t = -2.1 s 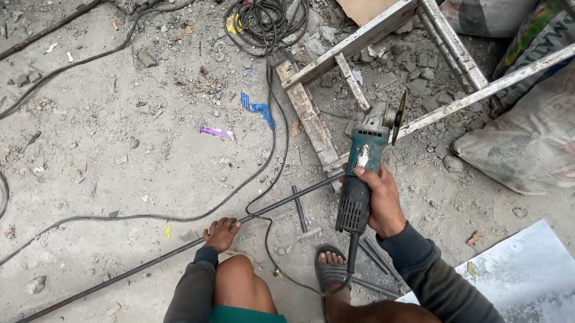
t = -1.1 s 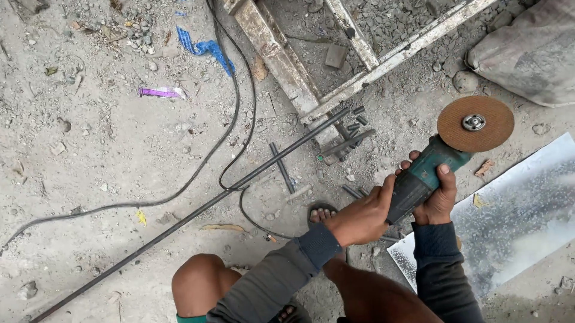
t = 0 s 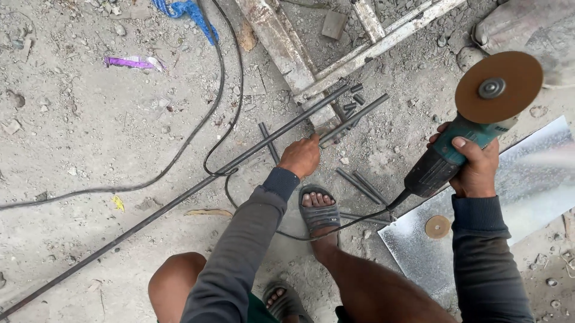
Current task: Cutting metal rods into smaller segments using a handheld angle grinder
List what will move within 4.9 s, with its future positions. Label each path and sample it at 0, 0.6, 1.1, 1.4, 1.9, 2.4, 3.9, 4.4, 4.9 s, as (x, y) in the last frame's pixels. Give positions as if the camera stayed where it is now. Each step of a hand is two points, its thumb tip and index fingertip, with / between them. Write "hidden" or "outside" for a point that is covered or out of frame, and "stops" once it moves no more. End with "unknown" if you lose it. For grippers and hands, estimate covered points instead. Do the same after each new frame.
teal angle grinder: (463, 135) (433, 151) (451, 146) (441, 148) (408, 162) (399, 159) (409, 157) (410, 161) (416, 157)
left hand: (313, 155)/(316, 141) (324, 139)/(318, 132) (325, 137)/(317, 134) (330, 133)/(321, 141) (328, 136)/(322, 138) (329, 135)/(323, 137) stops
right hand: (455, 141)/(458, 116) (427, 154)/(424, 138) (444, 149)/(442, 134) (430, 151)/(436, 135) (393, 171)/(405, 150) (380, 169)/(392, 148) (395, 165)/(408, 149) (400, 166)/(406, 153) (405, 163)/(413, 147)

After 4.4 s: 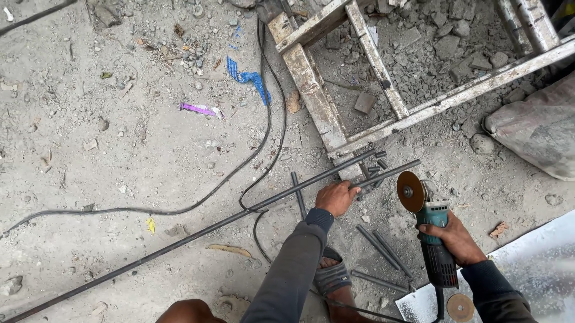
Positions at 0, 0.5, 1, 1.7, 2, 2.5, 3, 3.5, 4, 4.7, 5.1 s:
teal angle grinder: (431, 224) (436, 221) (459, 224) (459, 231) (450, 230) (430, 222) (425, 223) (423, 223) (427, 223) (428, 224) (453, 221)
medium metal rod with green tip: (379, 178) (380, 179) (374, 177) (342, 173) (376, 184) (379, 178) (378, 180) (380, 181) (379, 180) (381, 180) (345, 223)
left hand: (357, 188)/(349, 190) (359, 187)/(350, 191) (349, 190)/(340, 200) (319, 194)/(309, 206) (354, 194)/(344, 203) (360, 190)/(350, 191) (358, 192)/(348, 195) (358, 192)/(348, 194) (358, 191)/(348, 194) (358, 192)/(347, 196) (328, 230)/(320, 226)
right hand: (422, 227)/(427, 217) (427, 226)/(434, 212) (450, 232)/(449, 222) (448, 236)/(450, 224) (439, 237)/(445, 223) (414, 228)/(426, 213) (410, 229)/(422, 215) (410, 228)/(421, 213) (411, 229)/(422, 214) (413, 230)/(425, 216) (449, 230)/(437, 212)

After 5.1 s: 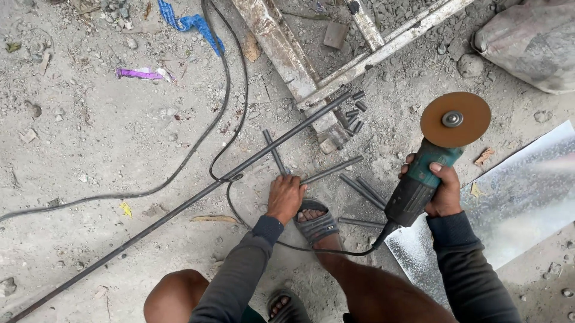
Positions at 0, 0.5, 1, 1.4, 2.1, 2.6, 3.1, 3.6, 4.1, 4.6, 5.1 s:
teal angle grinder: (433, 159) (339, 149) (271, 189) (144, 200) (159, 203) (162, 209) (175, 213) (203, 201) (325, 179) (452, 178) (432, 185)
medium metal rod with green tip: (327, 172) (315, 179) stops
bunch of short metal rods: (365, 192) (365, 192) (365, 192) (365, 192) (357, 191) (378, 199) hidden hidden hidden hidden hidden
left hand: (306, 186)/(298, 182) (323, 209)/(303, 191) (296, 216)/(279, 196) (187, 229)/(172, 219) (191, 226)/(182, 214) (190, 232)/(183, 221) (201, 242)/(195, 226) (227, 235)/(219, 217) (328, 229)/(307, 196) (312, 171)/(308, 159) (353, 218)/(355, 214)
right hand: (429, 169)/(417, 151) (333, 150)/(336, 135) (276, 196)/(269, 167) (383, 193)/(382, 188) (371, 197)/(369, 190) (379, 206)/(372, 200) outside (309, 177)/(302, 166) (341, 208)/(327, 181) (453, 185)/(432, 158) (431, 187)/(417, 168)

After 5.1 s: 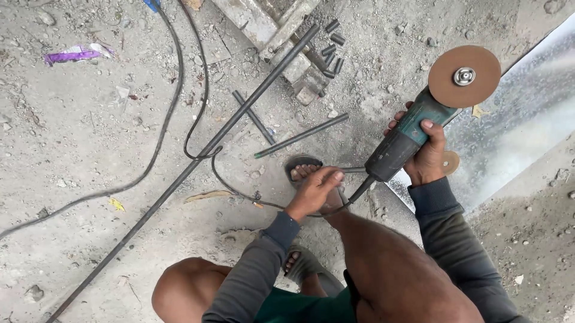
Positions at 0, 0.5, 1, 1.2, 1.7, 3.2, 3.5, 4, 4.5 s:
teal angle grinder: (424, 121) (387, 132) (406, 121) (407, 118) (444, 124) (441, 121) (441, 120) (454, 118) (451, 122)
short metal rod: (354, 170) hidden hidden hidden (367, 169) (262, 84) (266, 89) (271, 80) (311, 48)
left hand: (342, 173)/(345, 167) (373, 188)/(351, 165) (369, 184)/(360, 151) (365, 183)/(360, 151) (362, 171)/(361, 163) (257, 98)/(251, 98) (263, 103)/(257, 106) (272, 94)/(265, 94) (308, 65)/(303, 57)
right hand: (423, 125)/(407, 104) (388, 132)/(372, 118) (405, 124)/(389, 105) (403, 124)/(389, 106) (445, 129)/(427, 107) (444, 122)/(428, 103) (443, 124)/(426, 104) (454, 126)/(435, 104) (451, 130)/(431, 108)

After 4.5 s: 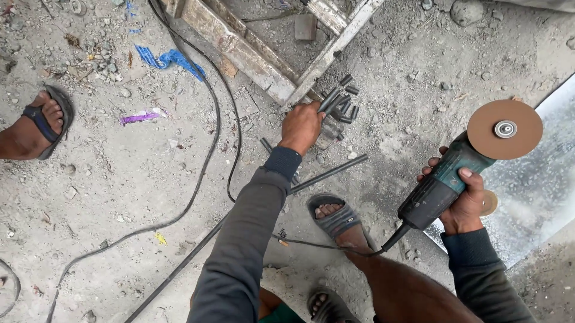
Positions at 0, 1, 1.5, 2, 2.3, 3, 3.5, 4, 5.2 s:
teal angle grinder: (463, 164) (429, 159) (365, 184) (344, 176) (342, 173) (343, 171) (360, 175) (399, 175) (414, 150)
long metal rod: (218, 227) (196, 246) (202, 241) (206, 238) (210, 235) (214, 234) (209, 236) (216, 230) (218, 230)
short metal rod: (327, 100) (320, 107) (322, 110) (325, 108) (327, 109) (330, 108) (325, 110) (213, 141) (195, 163)
left hand: (323, 117)/(319, 110) (315, 119)/(320, 103) (319, 115)/(324, 106) (324, 115)/(327, 105) (326, 115)/(329, 107) (330, 116)/(333, 107) (322, 115)/(326, 105) (214, 154)/(213, 152) (268, 188)/(264, 193)
right hand: (461, 172)/(442, 150) (417, 174)/(419, 153) (356, 205)/(367, 180) (337, 199)/(350, 173) (332, 194)/(345, 169) (333, 190)/(346, 167) (345, 193)/(358, 170) (388, 184)/(396, 174) (404, 164)/(408, 150)

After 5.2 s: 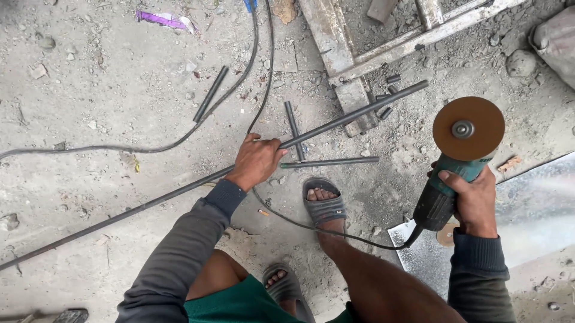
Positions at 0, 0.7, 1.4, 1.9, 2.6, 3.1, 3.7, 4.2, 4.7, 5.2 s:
teal angle grinder: (456, 166) (445, 144) (440, 144) (434, 145) (434, 146) (431, 141) stops
long metal rod: (216, 175) (245, 166) (244, 167) (246, 168) (237, 172) (236, 171) (227, 176) (216, 179) stops
left hand: (287, 152)/(278, 155) (277, 151)/(263, 148) (273, 163)/(253, 168) stops
right hand: (442, 175)/(448, 163) (426, 160)/(447, 138) (419, 155)/(440, 135) (416, 155)/(438, 134) (419, 157)/(440, 141) (411, 155)/(436, 135) stops

